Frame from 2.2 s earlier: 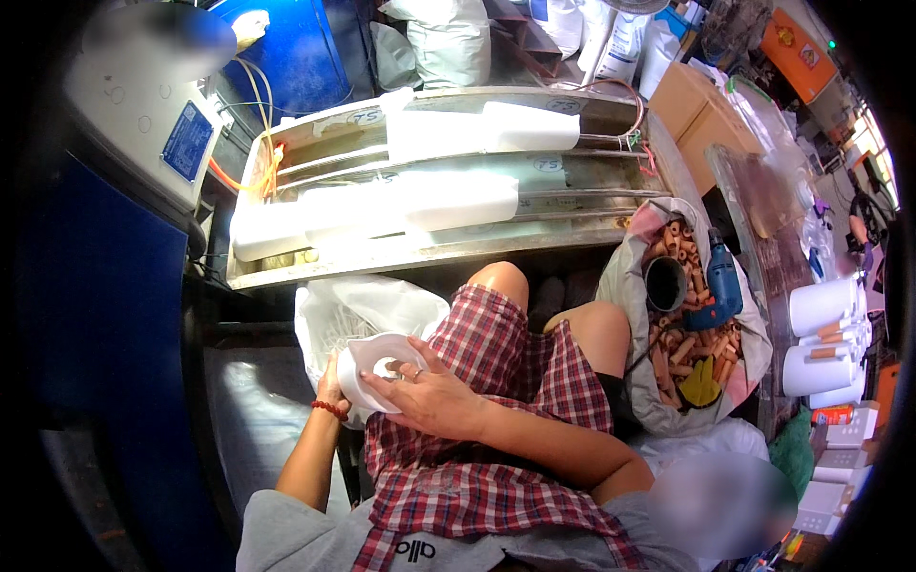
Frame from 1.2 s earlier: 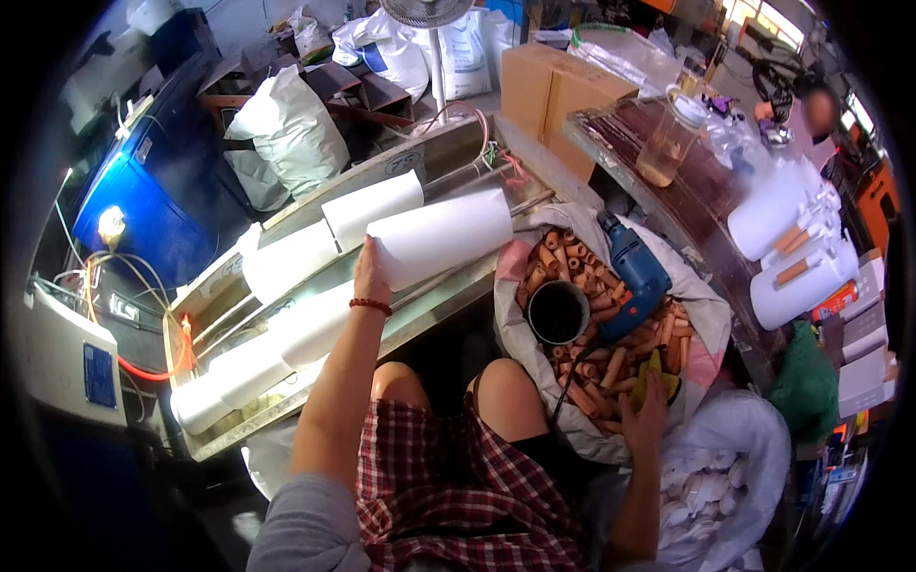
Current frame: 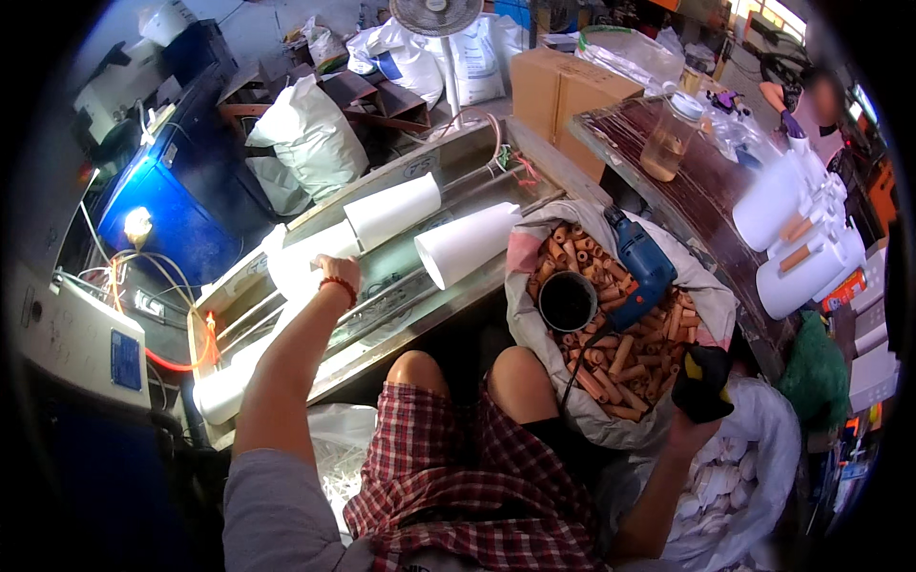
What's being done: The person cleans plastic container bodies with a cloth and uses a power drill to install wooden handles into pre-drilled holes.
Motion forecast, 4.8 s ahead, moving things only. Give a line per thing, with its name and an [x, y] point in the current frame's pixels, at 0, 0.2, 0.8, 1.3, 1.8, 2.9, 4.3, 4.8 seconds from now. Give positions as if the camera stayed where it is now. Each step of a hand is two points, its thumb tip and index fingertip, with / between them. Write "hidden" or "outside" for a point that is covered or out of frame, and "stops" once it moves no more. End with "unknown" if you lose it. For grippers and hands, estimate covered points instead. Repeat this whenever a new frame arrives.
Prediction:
white plastic jug body: [301, 303] [279, 298] [284, 304] [286, 305] [296, 282] [311, 319] [420, 471] [400, 489]
yellow and black cloth: [703, 382] [663, 366] [438, 317] [407, 266] [256, 304] [374, 316] [662, 361] [662, 361]
wooden handle: hidden hidden hidden hidden hidden hidden [532, 406] [403, 431]
left hand: [352, 278]/[343, 269] [332, 287]/[315, 276] [350, 291]/[342, 278] [324, 282]/[305, 283] [284, 326]/[278, 315] [277, 363]/[303, 336] [379, 443]/[367, 425] [384, 445]/[365, 421]
right hand: [720, 397]/[712, 374] [691, 375]/[680, 351] [470, 295]/[439, 279] [430, 241]/[407, 232] [270, 309]/[274, 298] [363, 342]/[369, 298] [532, 424]/[537, 400] [410, 444]/[409, 433]

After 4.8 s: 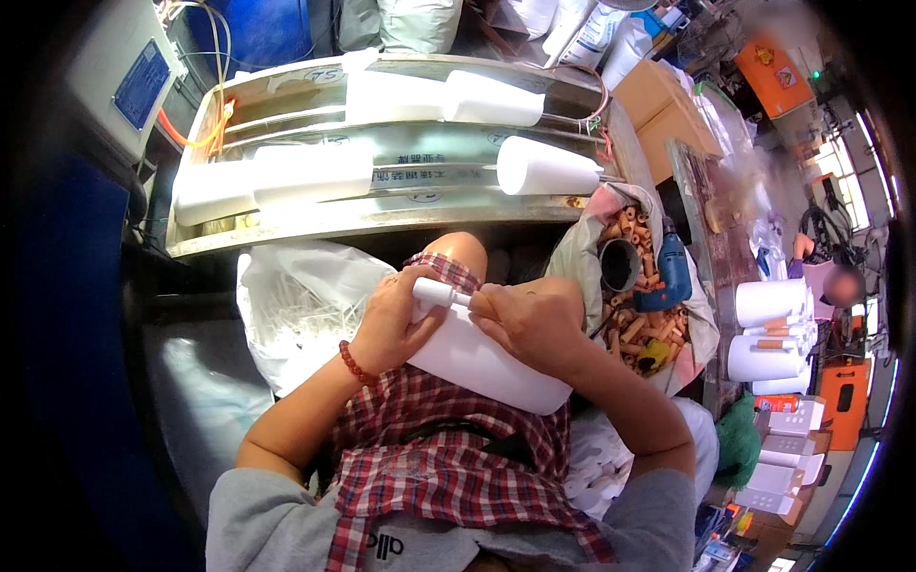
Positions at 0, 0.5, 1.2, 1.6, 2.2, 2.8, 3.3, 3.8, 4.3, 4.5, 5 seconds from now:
white plastic jug body: [487, 365] [481, 362] [488, 373] [485, 376] [481, 362] [507, 239] [535, 206] [540, 191] [546, 213] [561, 232] [547, 224]
wooden handle: [482, 303] [475, 303] [469, 310] [464, 308] [456, 306] [469, 267] [477, 241] [490, 246] [495, 259] [504, 279] [492, 273]
white plastic lid: hidden hidden hidden hidden hidden hidden hidden hidden [662, 395] [641, 303] [619, 293]
left hand: [441, 311]/[435, 277] [442, 316]/[431, 280] [443, 321]/[437, 285] [436, 325]/[440, 292] [437, 323]/[445, 294] [473, 205]/[471, 197] [486, 230]/[502, 235] [510, 235]/[502, 243] [515, 252]/[527, 254] [523, 270]/[535, 273] [513, 267]/[524, 269]
right hand: [483, 320]/[489, 307] [478, 313]/[483, 296] [459, 328]/[473, 322] [460, 329]/[475, 314] [554, 324]/[555, 301] [630, 475]/[625, 485] [640, 468]/[627, 480] [594, 465]/[606, 463] [651, 415]/[681, 390] [621, 338]/[677, 288] [591, 328]/[649, 277]

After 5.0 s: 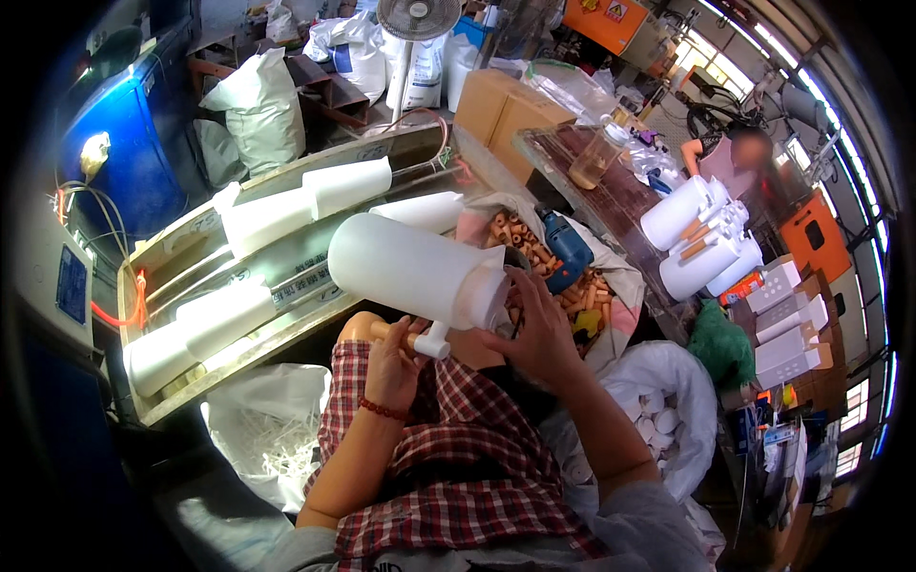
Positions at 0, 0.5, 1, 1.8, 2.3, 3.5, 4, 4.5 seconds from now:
white plastic jug body: [415, 272] [407, 272] [404, 274] [375, 263] [379, 271] [375, 403] [385, 403] [385, 403]
wooden handle: [391, 333] [388, 336] [390, 335] [364, 333] [362, 337] hidden hidden [360, 356]
white plastic lid: [491, 297] [478, 287] [471, 279] [458, 280] [456, 285] hidden hidden hidden
blue power drill: [565, 249] [565, 249] [565, 249] [565, 249] [565, 249] [570, 248] [571, 245] [606, 266]
left hand: [403, 320]/[416, 317] [398, 320]/[408, 318] [397, 319]/[408, 319] [376, 318]/[374, 316] [376, 319]/[383, 316] [400, 355]/[406, 344] [500, 264]/[494, 260] [462, 250]/[457, 254]
right hand: [483, 337]/[510, 270] [495, 314]/[473, 282] [505, 293]/[464, 284] [459, 315]/[476, 258] [464, 313]/[482, 258] [563, 267]/[556, 270] [567, 254]/[555, 258] [604, 289]/[593, 293]

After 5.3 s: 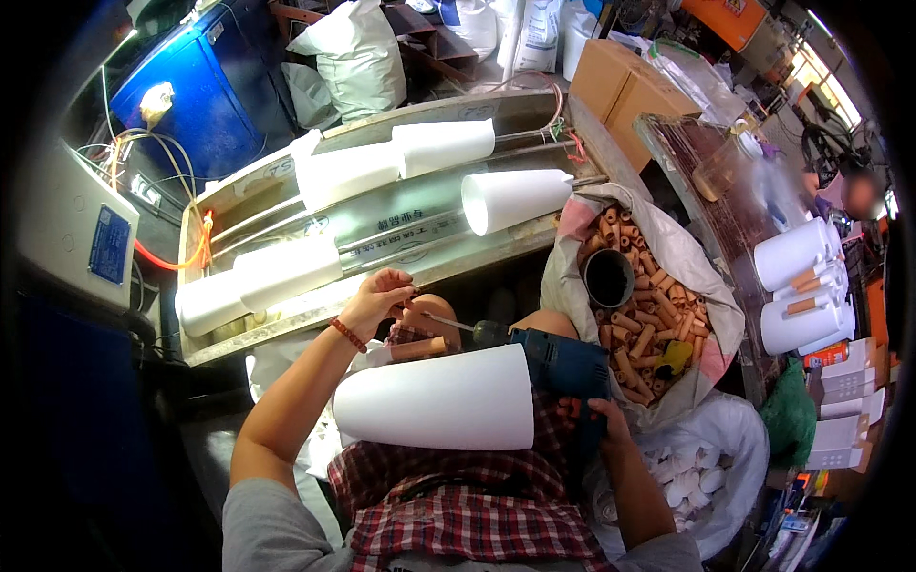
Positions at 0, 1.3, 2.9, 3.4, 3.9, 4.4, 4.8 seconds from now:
white plastic jug body: [437, 399] [438, 411] [386, 420] [390, 417] [409, 422] [414, 440] [406, 433]
wooden handle: [419, 349] [413, 353] [381, 352] [392, 347] [415, 349] [411, 364] [362, 376]
blue power drill: [561, 366] [563, 367] [559, 376] [560, 378] [559, 373] [558, 377] [618, 364]
left hand: [411, 288]/[408, 282] [409, 368]/[393, 357] [375, 358]/[379, 343] [380, 358]/[383, 341] [408, 360]/[409, 344] [402, 381]/[400, 361] [373, 395]/[363, 379]
right hand: [590, 402]/[571, 394] [606, 400]/[603, 402] [598, 410]/[584, 382] [601, 410]/[585, 382] [601, 408]/[574, 379] [593, 412]/[578, 390] [643, 407]/[627, 381]

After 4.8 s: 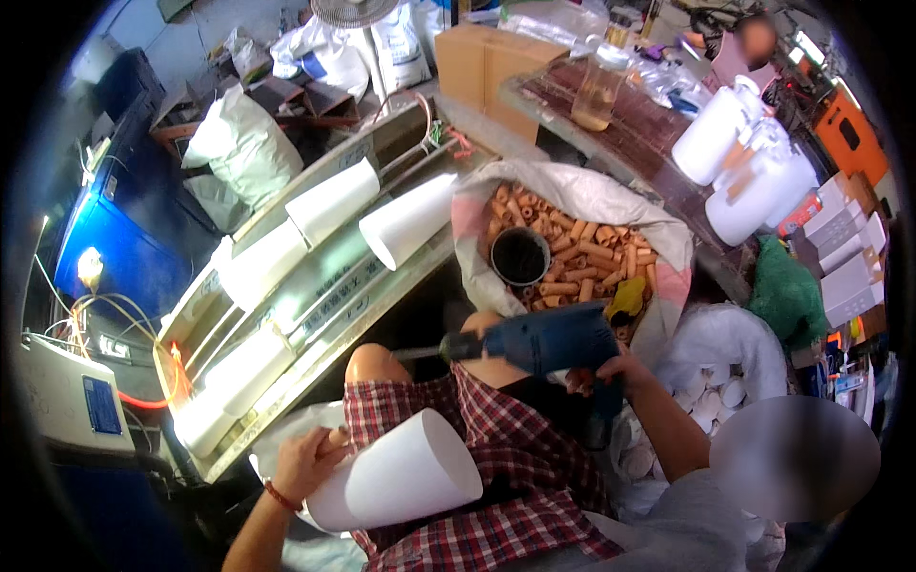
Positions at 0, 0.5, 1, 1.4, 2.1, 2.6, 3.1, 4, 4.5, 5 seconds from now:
white plastic jug body: [394, 475] [411, 473] [414, 427] [425, 460] [750, 231] [740, 191] [740, 179] stops
wooden handle: [332, 440] [343, 457] [361, 428] [493, 394] [756, 263] [748, 222] [739, 186] stops
blue power drill: [551, 340] [579, 185] [575, 201] stops
left hand: [349, 453]/[336, 443] [370, 470]/[351, 452] [348, 440]/[339, 421] [299, 454]/[298, 439] [372, 397]/[385, 401] [395, 391]/[401, 401] [422, 403]/[419, 404] [406, 397]/[405, 393] [377, 398]/[385, 403] [357, 393]/[369, 407]
right hand: [599, 369]/[574, 350] [585, 206]/[572, 204] [495, 305]/[485, 284] [373, 464]/[369, 448] [767, 231]/[752, 244] [739, 181]/[732, 192] [640, 311]/[645, 277] [439, 428]/[437, 426] [437, 430]/[433, 428] [478, 455]/[454, 446]

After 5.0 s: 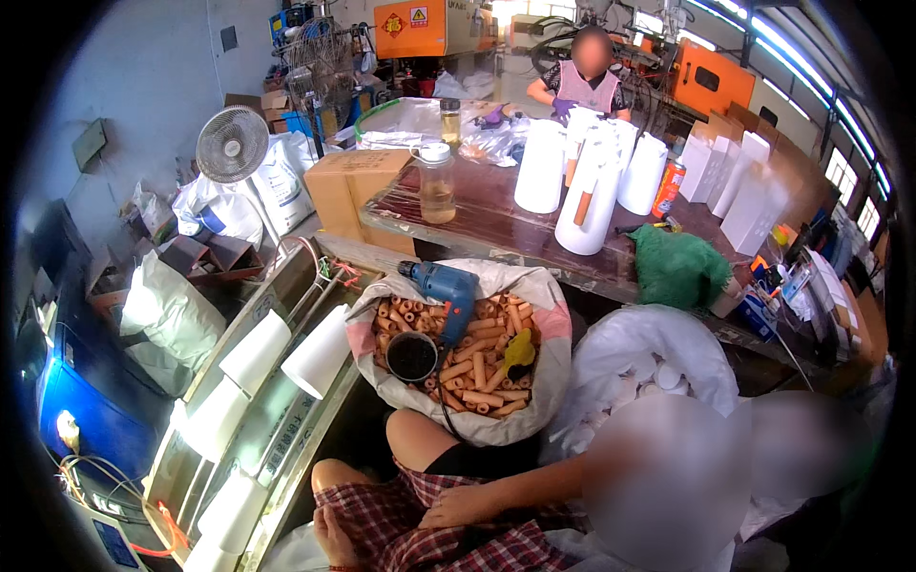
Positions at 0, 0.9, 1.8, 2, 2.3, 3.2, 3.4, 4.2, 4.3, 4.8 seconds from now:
white plastic jug body: hidden hidden hidden hidden hidden outside outside outside outside [293, 553]
left hand: [322, 502]/[338, 512] outside outside outside outside outside outside outside/[321, 565] outside/[323, 563] [262, 568]/[270, 552]
right hand: [448, 524]/[424, 524] [414, 523]/[401, 517] [426, 509]/[417, 504] [434, 513]/[425, 508] [426, 514]/[416, 511] [386, 524]/[368, 515] outside/[325, 568] outside outside [340, 571]/[304, 555]

